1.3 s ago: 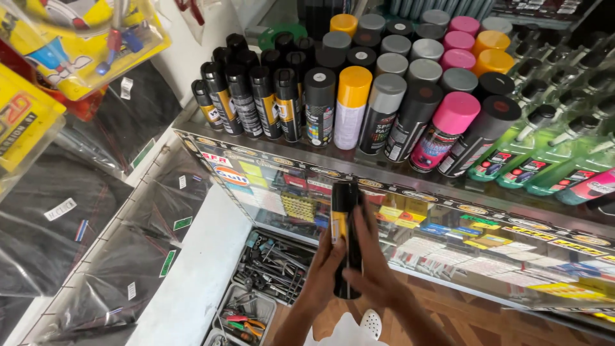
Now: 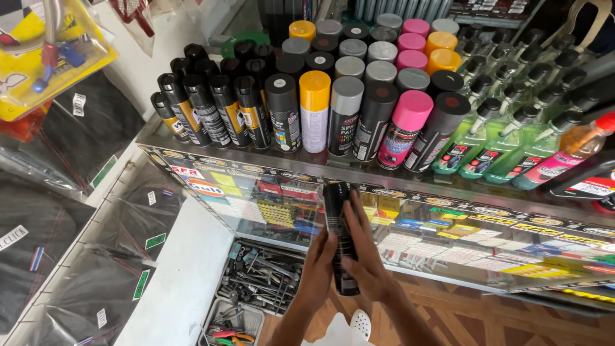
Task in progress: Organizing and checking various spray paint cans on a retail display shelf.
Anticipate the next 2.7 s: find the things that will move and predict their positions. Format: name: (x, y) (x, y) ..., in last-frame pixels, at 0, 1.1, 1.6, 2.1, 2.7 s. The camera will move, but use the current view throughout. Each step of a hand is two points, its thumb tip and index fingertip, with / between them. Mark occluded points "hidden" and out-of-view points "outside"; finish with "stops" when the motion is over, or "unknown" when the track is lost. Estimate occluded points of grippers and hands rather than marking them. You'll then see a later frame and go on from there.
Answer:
black spray can with yellow label: (341, 238) (313, 234) (314, 225) (360, 267) (351, 254)
small dark wiping cloth: (349, 235) (339, 294) (361, 248) (350, 222) (360, 200)
left hand: (331, 237)/(339, 222) (328, 237)/(310, 211) (330, 238)/(314, 208) (363, 283)/(356, 247) (358, 282)/(352, 242)
right hand: (339, 264)/(343, 207) (340, 268)/(331, 264) (374, 250)/(364, 237) (362, 246)/(364, 192) (353, 248)/(353, 217)

